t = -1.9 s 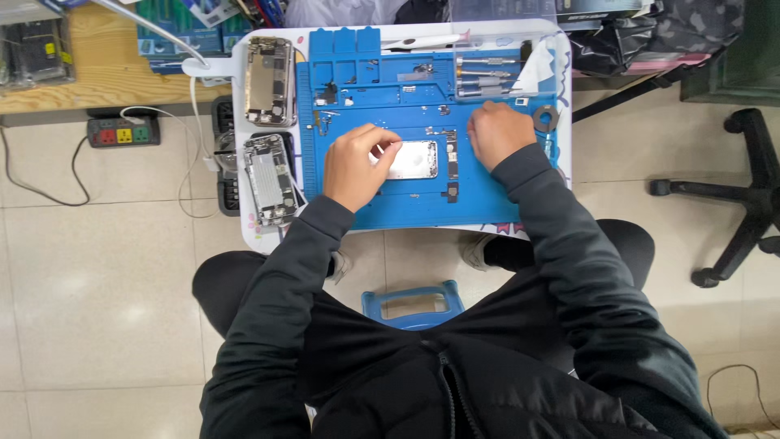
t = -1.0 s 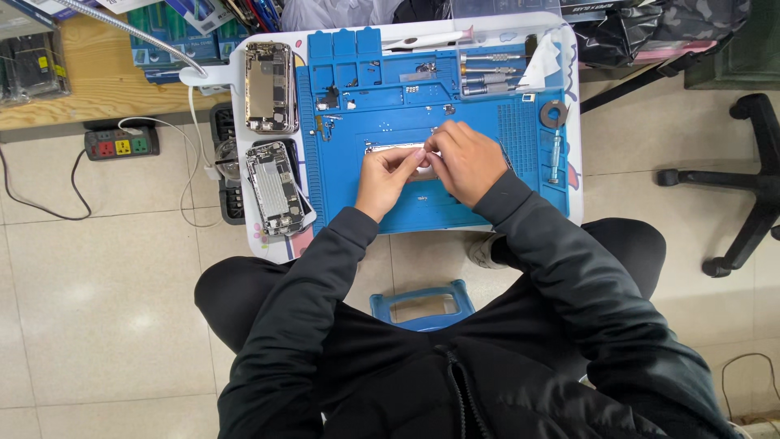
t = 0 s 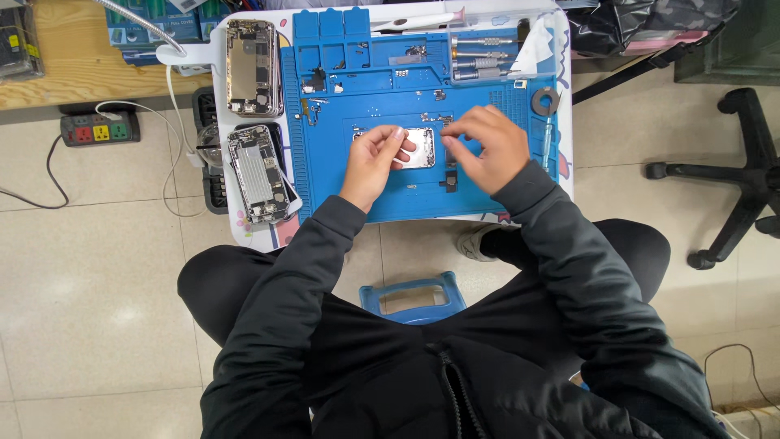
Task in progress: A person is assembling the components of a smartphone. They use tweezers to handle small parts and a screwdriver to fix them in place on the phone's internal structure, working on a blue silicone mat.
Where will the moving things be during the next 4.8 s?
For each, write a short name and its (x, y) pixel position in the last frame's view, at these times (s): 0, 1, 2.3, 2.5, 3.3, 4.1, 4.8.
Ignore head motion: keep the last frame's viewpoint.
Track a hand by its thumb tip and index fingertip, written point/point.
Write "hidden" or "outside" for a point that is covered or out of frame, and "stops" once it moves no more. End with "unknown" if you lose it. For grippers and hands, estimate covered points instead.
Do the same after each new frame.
curved metal tweezers: hidden (468, 118) (445, 126) (444, 125) (442, 126) (477, 105) (482, 101)
left hand: (401, 130)/(408, 136) (380, 106)/(390, 103) (394, 123)/(399, 129) (394, 124)/(399, 128) (397, 126)/(404, 129) (409, 151)/(406, 136) (408, 169)/(406, 145)
right hand: (448, 136)/(445, 137) (467, 106)/(452, 92) (419, 128)/(419, 123) (418, 128)/(418, 121) (420, 128)/(416, 122) (443, 108)/(443, 102) (448, 103)/(448, 95)

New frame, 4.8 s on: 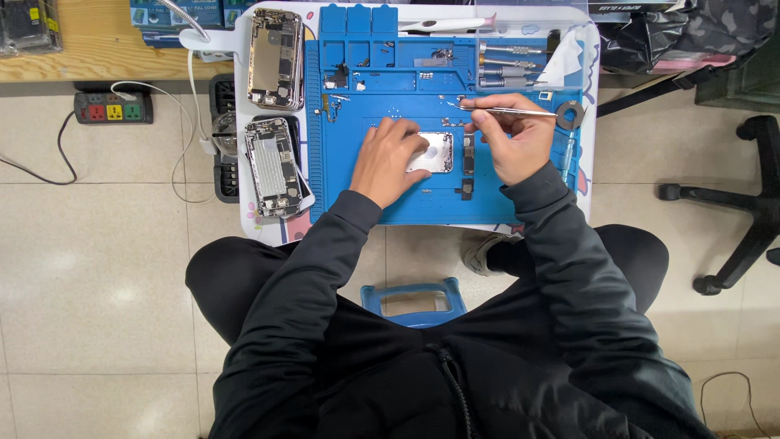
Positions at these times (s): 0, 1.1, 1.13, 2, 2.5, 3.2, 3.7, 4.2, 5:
silver phone back housing: (416, 152) (408, 125) (408, 125) (413, 143) (412, 162) stops
curved metal tweezers: (509, 111) (513, 110) (511, 112) (469, 128) (464, 131) (456, 138) (448, 140) stops
left hand: (424, 173)/(424, 148) (397, 120)/(387, 97) (396, 120)/(385, 94) (413, 146)/(388, 97) (391, 148)/(395, 138) (394, 142)/(393, 142) (392, 139)/(394, 140) (402, 159)/(400, 160) (414, 171)/(408, 150)
right hand: (474, 110)/(475, 102) (473, 108)/(477, 101) (472, 111)/(474, 104) (440, 132)/(441, 123) (436, 136)/(436, 129) (437, 141)/(432, 135) (433, 144)/(427, 139) stops

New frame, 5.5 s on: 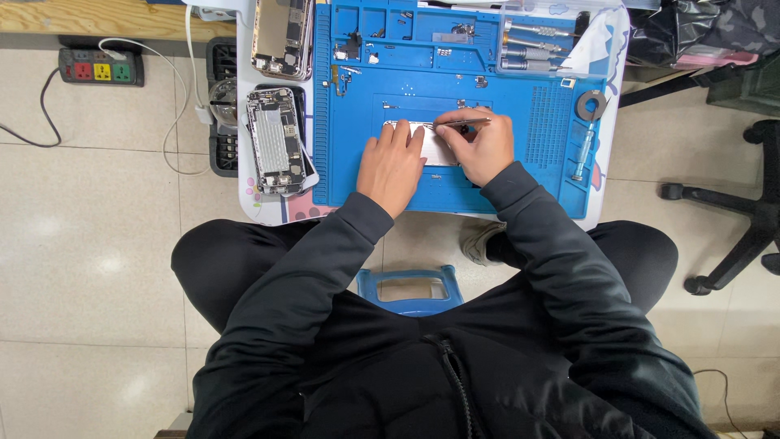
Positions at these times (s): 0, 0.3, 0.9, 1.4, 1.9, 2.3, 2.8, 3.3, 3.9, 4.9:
curved metal tweezers: (461, 123) (460, 122) (461, 121) (462, 122) (463, 122) (463, 122) (462, 121) (535, 107) (536, 145) (532, 141)
left hand: (426, 156)/(421, 132) (424, 156)/(422, 133) (425, 157)/(422, 132) (425, 157)/(422, 133) (426, 157)/(422, 133) (425, 157)/(420, 133) (426, 156)/(422, 132) (423, 156)/(421, 134) (429, 134)/(426, 127) (435, 142)/(432, 134)
right hand: (444, 124)/(440, 116) (445, 122)/(440, 115) (445, 123)/(441, 114) (445, 123)/(443, 116) (446, 123)/(443, 117) (446, 123)/(443, 117) (446, 123)/(442, 117) (511, 102)/(509, 91) (519, 159)/(531, 121) (530, 149)/(527, 130)

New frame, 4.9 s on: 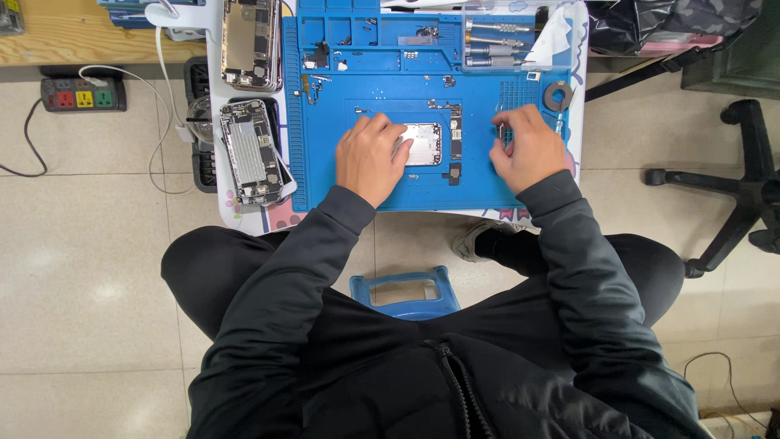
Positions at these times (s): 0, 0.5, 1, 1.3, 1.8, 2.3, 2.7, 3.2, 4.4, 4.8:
curved metal tweezers: (503, 134) (516, 111) (516, 86) (518, 72) (545, 107) (514, 117) (509, 120) (507, 119) (507, 119) (499, 122)
left hand: (407, 141)/(404, 134) (408, 134)/(408, 128) (402, 92)/(403, 89) (370, 85)/(372, 87) (383, 107)/(384, 105) (403, 112)/(403, 108) (407, 114)/(406, 108) (394, 116)/(398, 108) (398, 125)/(404, 116) (421, 118)/(422, 115)
right hand: (503, 142)/(497, 123) (518, 112)/(496, 107) (501, 68)/(485, 40) (509, 51)/(489, 41) (526, 96)/(512, 85) (496, 114)/(492, 107) (496, 122)/(490, 112) (495, 121)/(489, 112) (494, 121)/(491, 111) (477, 119)/(471, 112)

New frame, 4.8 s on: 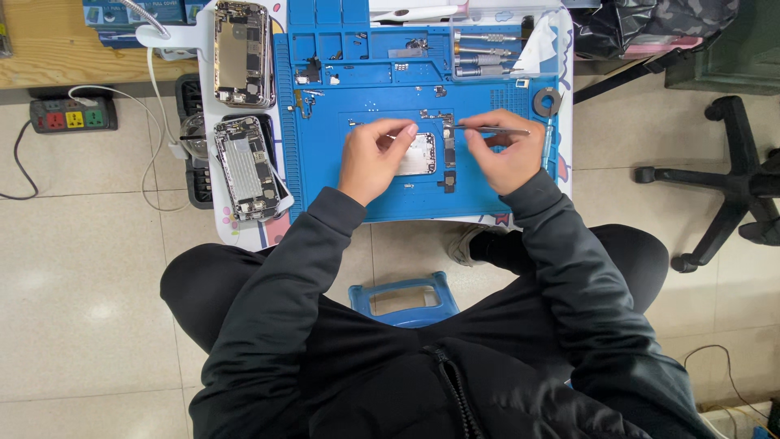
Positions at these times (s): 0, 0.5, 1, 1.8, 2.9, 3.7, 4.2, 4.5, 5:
curved metal tweezers: (492, 130) (460, 144) (499, 118) (483, 135) (480, 142) stops
light blue precision screwdriver: (548, 144) (548, 144) (548, 144) (548, 144) (548, 144) (492, 131) (460, 123) (473, 106) (468, 109)
left hand: (415, 129)/(416, 125) (418, 131)/(424, 134) (405, 116)/(408, 117) (413, 121)/(408, 123) (402, 113)/(395, 115) (410, 129)/(398, 130) (401, 131)/(391, 133) (402, 130)/(399, 129) (421, 133)/(420, 127)
right hand: (470, 127)/(464, 121) (438, 141)/(429, 138) (484, 115)/(483, 107) (476, 138)/(478, 121) (482, 147)/(491, 114) (556, 128)/(562, 141) (445, 117)/(456, 106) (469, 98)/(466, 105) (455, 101)/(453, 110)

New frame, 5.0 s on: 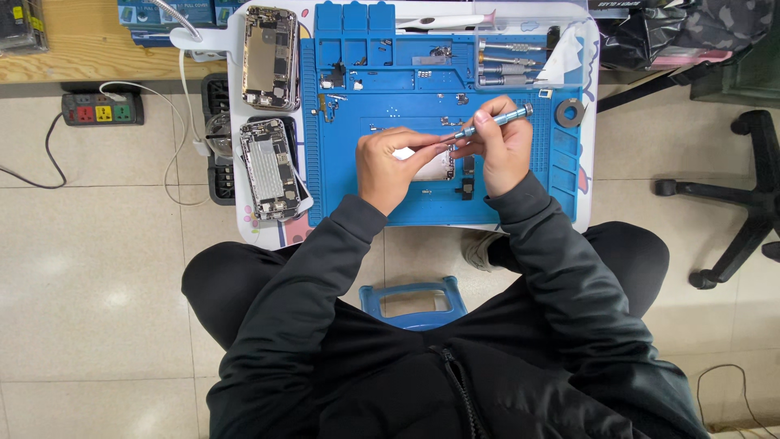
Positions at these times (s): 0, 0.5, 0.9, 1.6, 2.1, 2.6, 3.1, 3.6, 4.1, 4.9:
light blue precision screwdriver: (494, 122) (490, 122) (493, 124) (490, 123) (487, 122) (456, 120) (438, 127) (434, 127) (434, 127) (426, 128)
left hand: (445, 143)/(444, 138) (440, 144)/(437, 137) (443, 143)/(440, 137) (442, 144)/(439, 138) (440, 147)/(430, 131) (413, 182)/(404, 154) stops
right hand: (480, 112)/(477, 121) (475, 111)/(472, 121) (481, 113)/(477, 122) (474, 115)/(473, 125) (474, 111)/(472, 121) (441, 118)/(441, 121) (423, 126)/(430, 128) (418, 128)/(426, 129) (416, 127)/(424, 129) (410, 129)/(415, 133)

